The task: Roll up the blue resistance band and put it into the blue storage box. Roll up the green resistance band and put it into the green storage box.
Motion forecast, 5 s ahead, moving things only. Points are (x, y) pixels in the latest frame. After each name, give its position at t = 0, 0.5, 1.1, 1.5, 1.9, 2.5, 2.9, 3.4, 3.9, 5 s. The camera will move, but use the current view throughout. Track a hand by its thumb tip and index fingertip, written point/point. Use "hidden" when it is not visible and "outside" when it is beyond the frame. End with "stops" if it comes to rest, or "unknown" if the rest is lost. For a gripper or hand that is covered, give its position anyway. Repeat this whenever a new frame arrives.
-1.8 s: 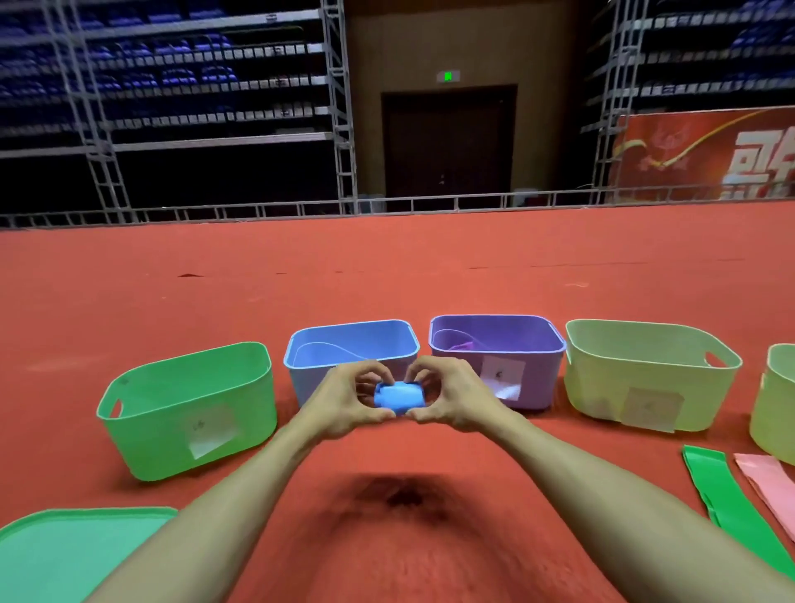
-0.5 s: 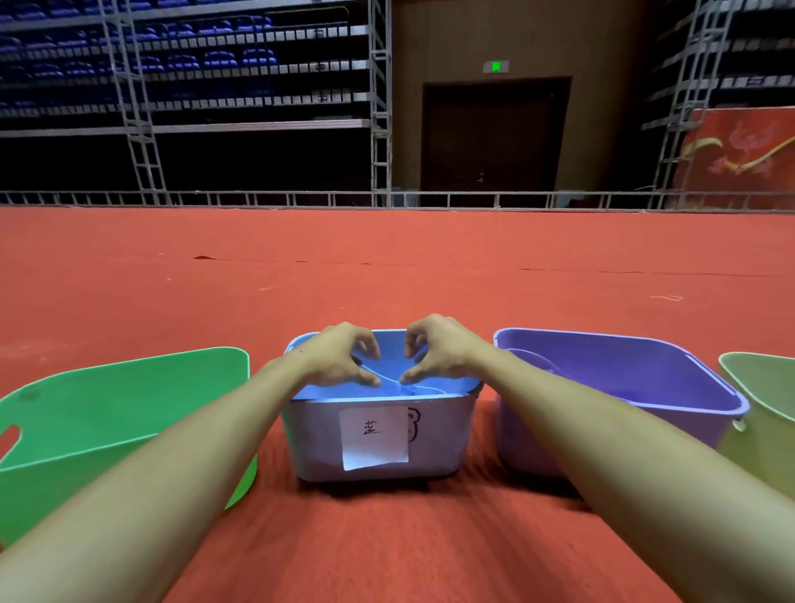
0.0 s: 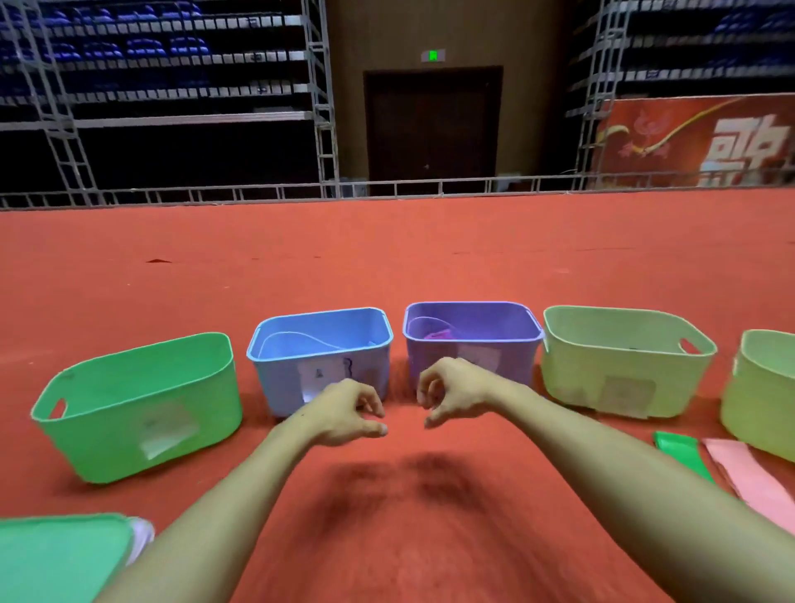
green resistance band: (686, 458) (686, 458) (762, 565) (754, 562) (756, 562) (777, 524) (706, 513) (480, 558) (457, 574) (461, 565)
left hand: (388, 435)/(384, 424) (573, 584)/(562, 558) outside/(726, 560) outside/(729, 569) outside/(729, 569) outside/(750, 565) outside/(693, 555) outside/(487, 579) outside/(473, 584) (472, 575)/(457, 500)
right hand: (428, 431)/(427, 413) (620, 530)/(608, 507) (700, 467)/(687, 453) (679, 462)/(677, 451) (681, 453)/(678, 448) (729, 388)/(718, 370) (678, 360)/(667, 340) (470, 428)/(462, 415) (443, 459)/(440, 450) (443, 460)/(439, 444)

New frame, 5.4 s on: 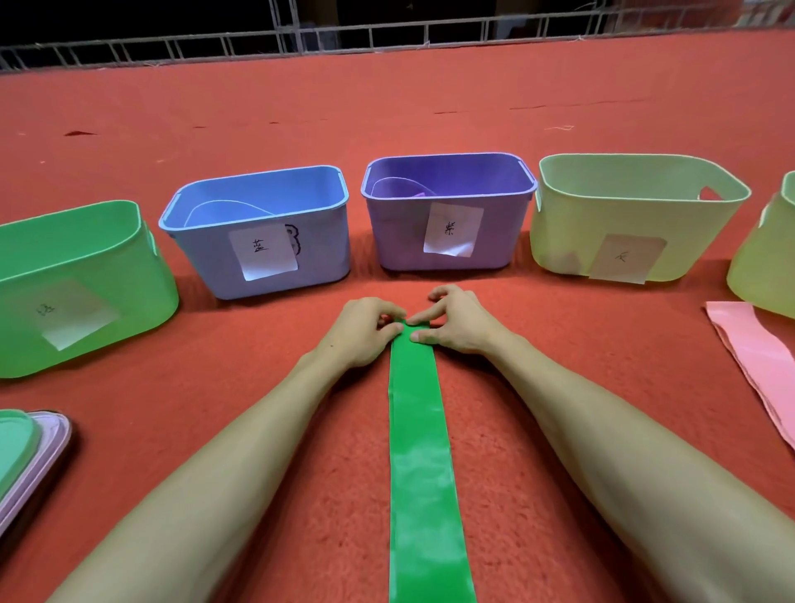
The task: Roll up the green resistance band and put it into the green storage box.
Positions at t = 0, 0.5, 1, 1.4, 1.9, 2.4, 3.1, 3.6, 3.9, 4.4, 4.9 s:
green resistance band: (420, 441) (422, 438) (424, 443) (424, 447) (421, 450) (421, 450) (423, 457) stops
left hand: (398, 323)/(404, 314) (406, 325)/(410, 313) (405, 325)/(401, 322) (401, 329)/(408, 324) (401, 328)/(408, 325) (404, 330)/(407, 326) (406, 338)/(406, 334) (405, 339)/(408, 340) (405, 344)/(405, 340) (403, 342)/(406, 332) (408, 348)/(407, 345)
right hand: (411, 333)/(407, 314) (412, 320)/(413, 305) (411, 322)/(408, 321) (414, 330)/(409, 319) (420, 337)/(419, 332) (418, 333)/(417, 331) (411, 337)/(411, 329) (415, 342)/(411, 335) (412, 338)/(412, 331) (413, 351)/(415, 346) (414, 342)/(414, 336)

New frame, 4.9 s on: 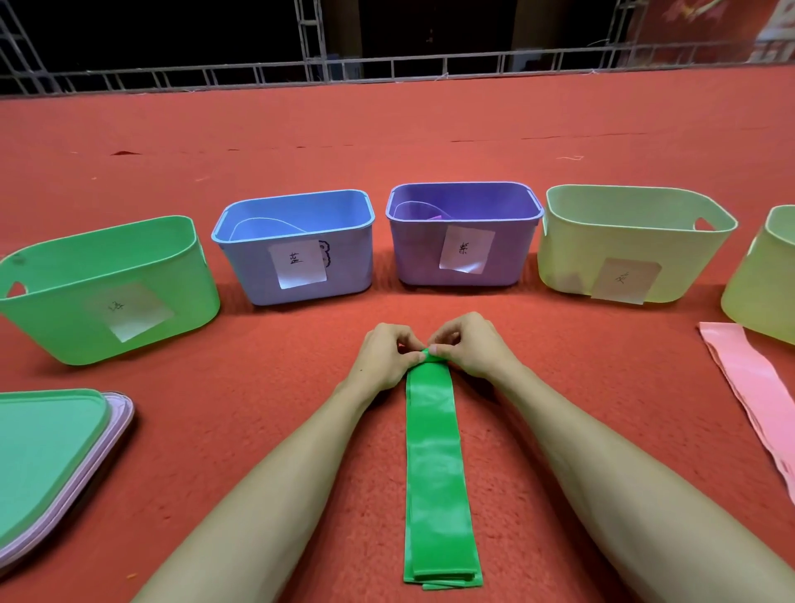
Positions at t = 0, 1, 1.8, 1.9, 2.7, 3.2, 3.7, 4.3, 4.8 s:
green resistance band: (436, 458) (434, 462) (434, 467) (434, 466) (435, 467) (436, 468) (437, 473) (438, 477) (439, 481)
left hand: (424, 354)/(422, 351) (421, 374)/(420, 366) (425, 383)/(426, 380) (425, 386)/(427, 383) (424, 383)/(427, 374) (427, 398)/(422, 386) (432, 401)/(427, 398) (422, 404)/(422, 407) (429, 421)/(424, 413)
right hand: (429, 349)/(429, 343) (432, 363)/(429, 353) (431, 372)/(429, 370) (432, 375)/(429, 371) (432, 392)/(435, 380) (432, 396)/(435, 381) (432, 401)/(437, 393) (438, 416)/(437, 400) (439, 412)/(439, 411)

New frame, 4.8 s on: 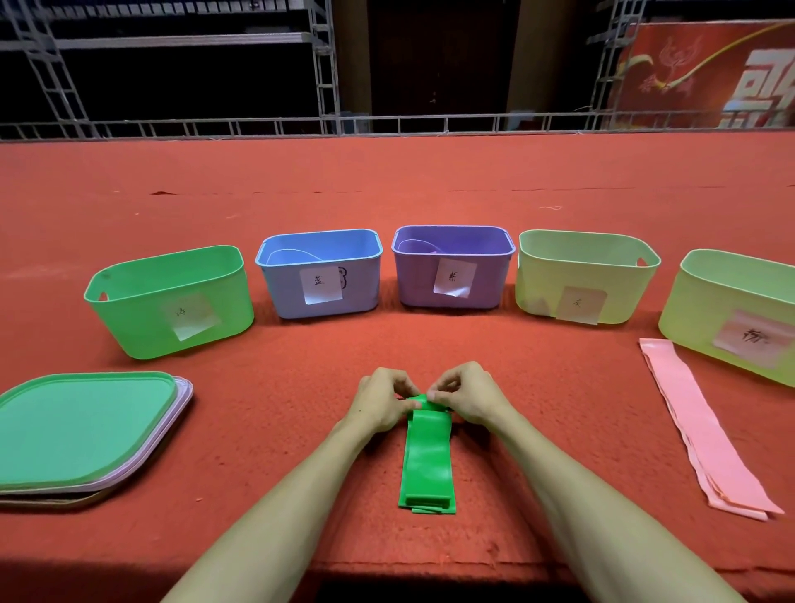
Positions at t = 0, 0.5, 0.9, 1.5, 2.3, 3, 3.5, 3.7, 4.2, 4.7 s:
green resistance band: (427, 450) (428, 454) (429, 455) (430, 455) (431, 460) (434, 452) (428, 412) (430, 414) (431, 419) (433, 421)
left hand: (421, 404)/(417, 398) (421, 411)/(419, 407) (422, 417)/(416, 402) (425, 417)/(424, 408) (425, 430)/(420, 412) (425, 425)/(422, 411) (418, 391)/(422, 377) (418, 397)/(422, 381) (420, 397)/(421, 387) (420, 412)/(420, 398)
right hand: (429, 396)/(429, 396) (425, 414)/(428, 404) (426, 419)/(429, 410) (425, 420)/(428, 409) (424, 427)/(430, 414) (428, 426)/(430, 410) (425, 397)/(426, 379) (423, 392)/(424, 380) (423, 408)/(428, 396) (424, 405)/(424, 387)

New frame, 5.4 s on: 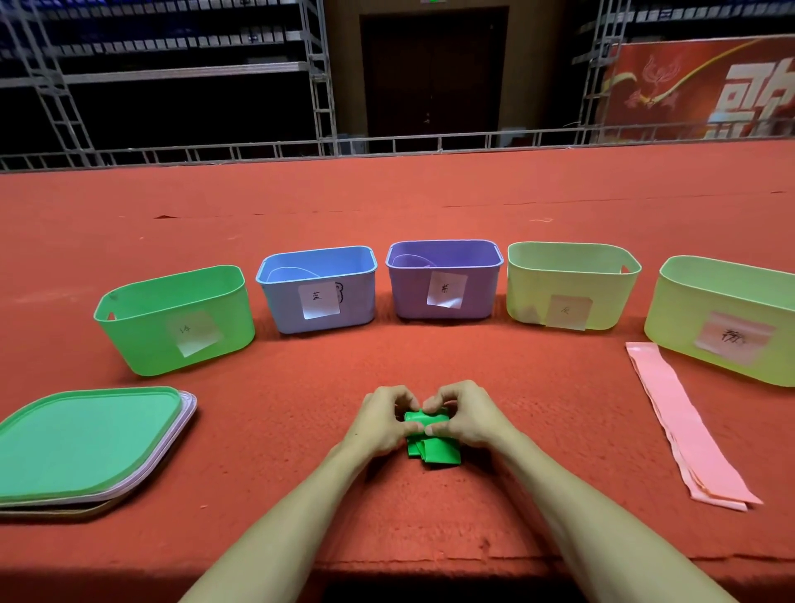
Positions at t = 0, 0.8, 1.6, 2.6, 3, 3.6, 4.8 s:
green resistance band: (432, 435) (436, 442) (439, 453) (442, 466) (444, 474) (445, 476) (371, 423)
left hand: (423, 429)/(418, 413) (420, 432)/(422, 416) (433, 467)/(430, 443) (434, 479)/(434, 458) (437, 492)/(436, 462) (437, 496)/(437, 460) (358, 443)/(367, 416)
right hand: (424, 432)/(428, 419) (432, 446)/(435, 428) (438, 468)/(440, 444) (442, 486)/(442, 456) (448, 492)/(445, 463) (449, 496)/(442, 457) (386, 443)/(374, 418)

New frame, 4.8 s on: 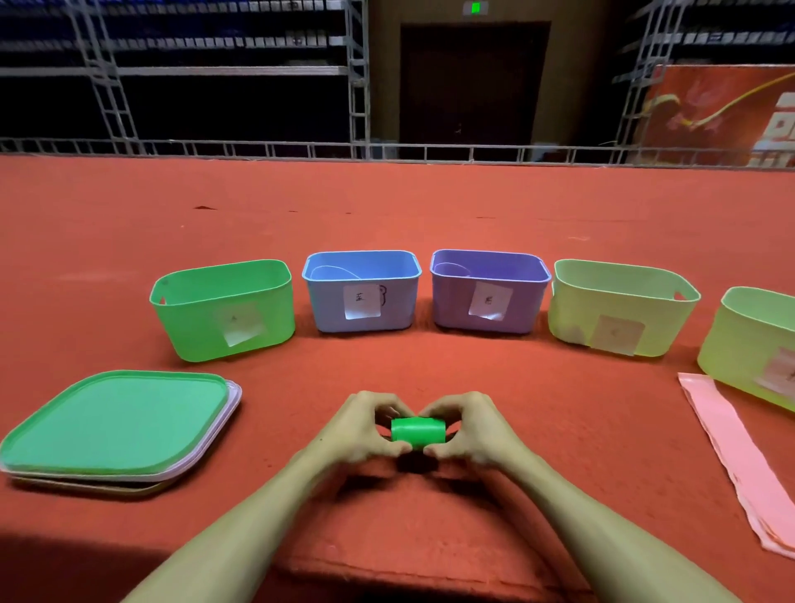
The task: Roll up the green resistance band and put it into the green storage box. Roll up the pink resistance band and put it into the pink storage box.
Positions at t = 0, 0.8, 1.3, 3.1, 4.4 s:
green resistance band: (419, 431) (281, 279) (244, 264) hidden hidden
pink resistance band: (739, 454) (739, 454) (739, 454) (739, 454) (763, 457)
left hand: (405, 451)/(416, 424) (273, 294)/(275, 273) (237, 275)/(240, 258) (558, 436)/(552, 423) (765, 526)/(736, 457)
right hand: (433, 453)/(421, 427) (290, 295)/(286, 274) (254, 276)/(248, 259) (619, 408)/(613, 401) (703, 382)/(685, 376)

